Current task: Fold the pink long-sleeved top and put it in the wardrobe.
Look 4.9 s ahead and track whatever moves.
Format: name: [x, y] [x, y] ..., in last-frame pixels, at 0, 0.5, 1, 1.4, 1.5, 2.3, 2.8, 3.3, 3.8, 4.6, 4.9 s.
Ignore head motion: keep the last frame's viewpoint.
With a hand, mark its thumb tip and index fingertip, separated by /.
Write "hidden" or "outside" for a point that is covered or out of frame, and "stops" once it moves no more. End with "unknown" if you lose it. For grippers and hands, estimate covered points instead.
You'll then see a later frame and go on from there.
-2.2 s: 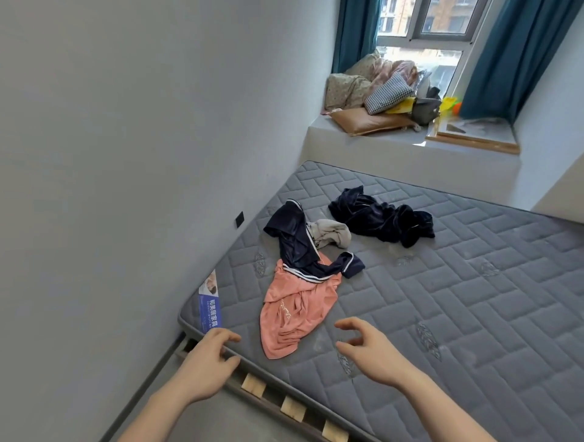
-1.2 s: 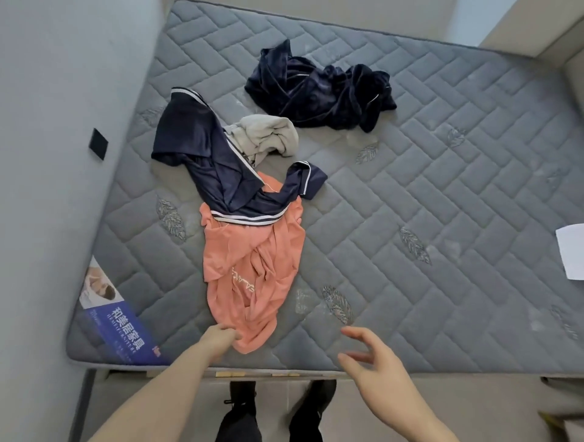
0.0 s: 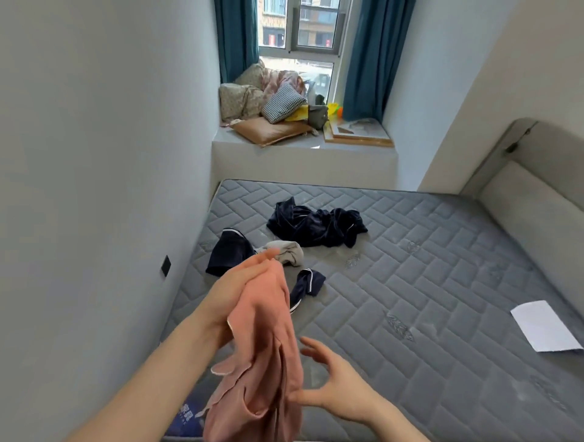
pink long-sleeved top: [260, 360] [299, 332] [338, 307] [356, 334] [354, 334] [323, 311] [276, 292] [326, 335] [355, 321] [352, 350] [355, 383]
left hand: [273, 264]/[282, 253] [225, 280]/[231, 247] [265, 270]/[275, 233] [306, 311]/[309, 276] [302, 301]/[299, 290] [283, 221]/[282, 218] [331, 205]/[329, 205] [260, 304]/[288, 288] [321, 307]/[324, 286] [252, 315]/[246, 320] [273, 354]/[280, 352]
right hand: [285, 400]/[295, 340] [361, 278]/[362, 291] [389, 231]/[372, 234] [387, 233]/[366, 241] [384, 240]/[368, 248] [413, 297]/[415, 318] [315, 251]/[319, 246] [329, 249]/[319, 236] [388, 239]/[379, 234] [466, 294]/[461, 278] [483, 334]/[479, 321]

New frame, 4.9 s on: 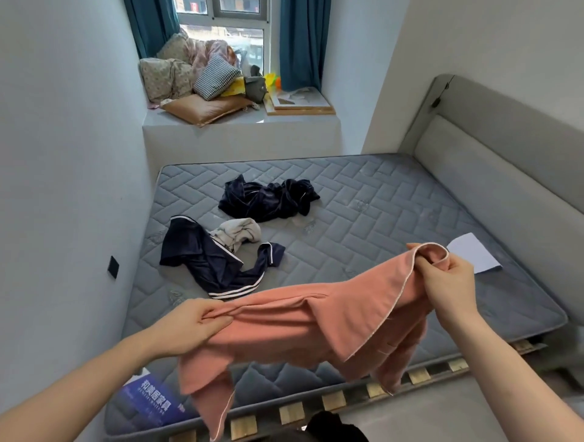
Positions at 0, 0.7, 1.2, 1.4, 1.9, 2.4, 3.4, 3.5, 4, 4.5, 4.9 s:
pink long-sleeved top: [315, 328] [339, 308] [305, 288] [298, 297] [303, 317] [302, 307] [303, 323] [303, 324] [301, 316] [301, 320] [301, 315]
left hand: [232, 319]/[239, 316] [275, 303]/[260, 316] [249, 269]/[241, 277] [239, 267]/[237, 268] [294, 324]/[285, 299] [298, 327]/[288, 296] [267, 393]/[264, 401] [269, 399]/[261, 406] [225, 341]/[205, 340] [231, 336]/[228, 335] [234, 316]/[224, 313]
right hand: [414, 258]/[409, 247] [382, 238]/[383, 242] [325, 231]/[326, 233] [306, 232]/[311, 229] [343, 323]/[351, 318] [374, 269]/[375, 265] [366, 358]/[368, 363] [365, 355]/[368, 358] [307, 351]/[304, 342] [307, 359]/[305, 353] [315, 353]/[310, 348]

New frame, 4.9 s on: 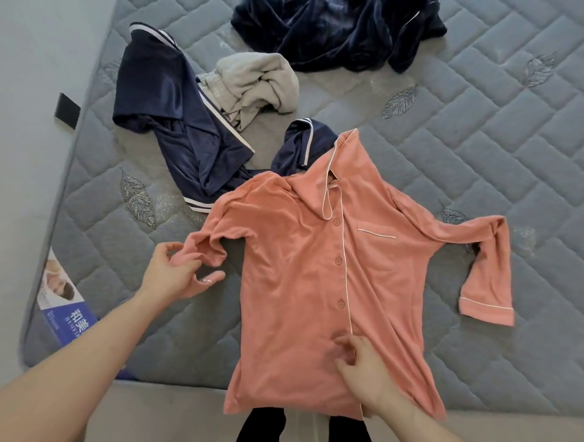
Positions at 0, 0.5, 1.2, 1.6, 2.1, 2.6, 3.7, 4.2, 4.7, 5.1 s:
pink long-sleeved top: [333, 287] [344, 285] [341, 296] [356, 284] [337, 284] [336, 289] [375, 280] [373, 274] [395, 275] [392, 281]
left hand: [205, 263]/[190, 251] [273, 203]/[263, 221] [332, 296]/[329, 271] [330, 305]/[329, 302] [252, 344]/[234, 339] [264, 385]/[251, 400] [422, 377]/[418, 371] [336, 195]/[292, 196] [399, 196]/[399, 197] [424, 227]/[422, 211]
right hand: [338, 364]/[332, 348] [358, 341]/[360, 334] [477, 278]/[510, 275] [426, 270]/[416, 252] [359, 315]/[367, 290] [345, 377]/[348, 338] [448, 374]/[441, 361] [389, 319]/[395, 301] [409, 313]/[414, 324] [414, 324]/[419, 327]

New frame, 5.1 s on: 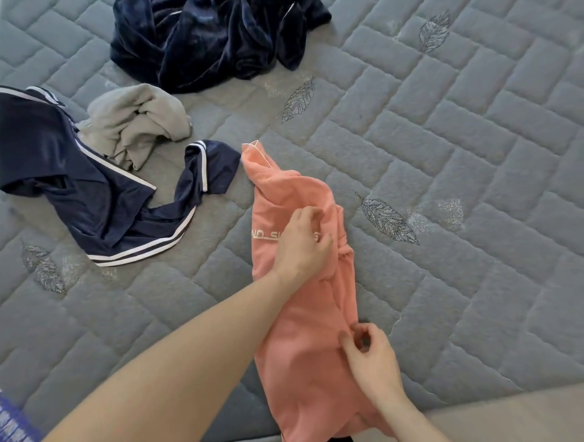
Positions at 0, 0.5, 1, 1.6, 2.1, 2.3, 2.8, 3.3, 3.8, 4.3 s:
pink long-sleeved top: [306, 296] [308, 300] [306, 303] [303, 281] [299, 264] [296, 268] [291, 308] [306, 334] [305, 341] [304, 341]
left hand: [325, 231]/[322, 214] [297, 344]/[290, 310] [295, 333]/[288, 309] [252, 263]/[207, 228] [250, 261]/[206, 226] [249, 262]/[207, 226] [245, 267]/[213, 231] [299, 307]/[273, 288] [261, 324]/[253, 327] [303, 360]/[280, 341]
right hand: [340, 336]/[347, 337] [360, 356]/[383, 381] [354, 350]/[369, 353] [316, 215]/[315, 199] [253, 181]/[281, 157] [270, 188]/[271, 178] [321, 261]/[289, 259] [323, 323]/[303, 312] [317, 332]/[321, 329] [308, 343]/[319, 336]

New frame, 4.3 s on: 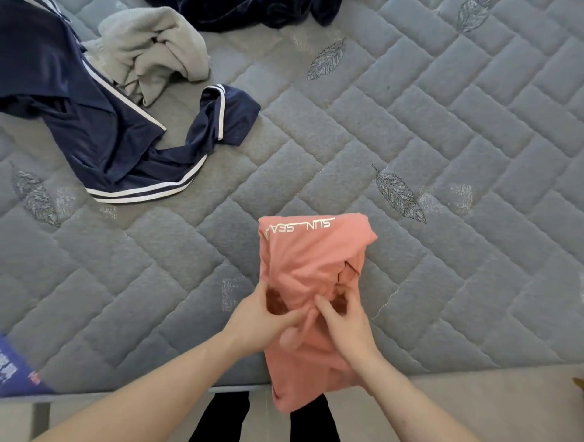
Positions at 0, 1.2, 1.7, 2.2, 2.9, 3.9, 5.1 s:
pink long-sleeved top: [310, 296] [317, 292] [319, 266] [314, 244] [303, 235] [315, 228] [317, 261]
left hand: [309, 313]/[284, 295] [291, 351]/[306, 326] [287, 301]/[317, 280] [267, 223]/[282, 225] [291, 215]/[256, 191] [315, 270]/[325, 234] [298, 257]/[255, 217]
right hand: [315, 298]/[324, 295] [356, 323]/[352, 317] [370, 316]/[358, 291] [356, 221]/[363, 225] [316, 220]/[328, 188] [336, 252]/[334, 236] [334, 243]/[353, 219]

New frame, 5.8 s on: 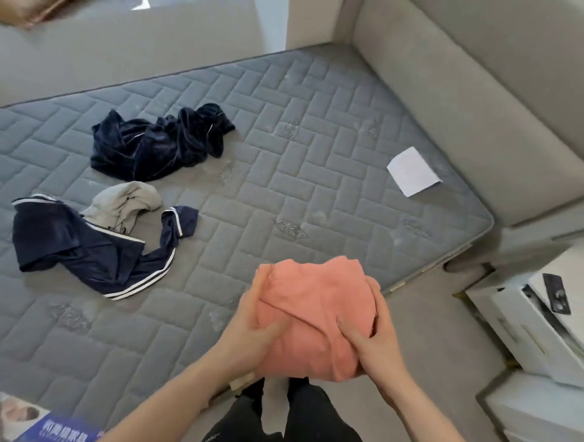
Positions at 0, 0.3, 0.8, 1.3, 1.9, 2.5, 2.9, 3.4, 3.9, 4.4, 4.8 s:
pink long-sleeved top: [312, 317] [357, 345] outside outside hidden hidden hidden hidden hidden hidden hidden
left hand: [284, 318]/[270, 263] [320, 325]/[330, 271] outside outside unknown
right hand: [333, 319]/[364, 277] [387, 357]/[425, 300] outside outside unknown

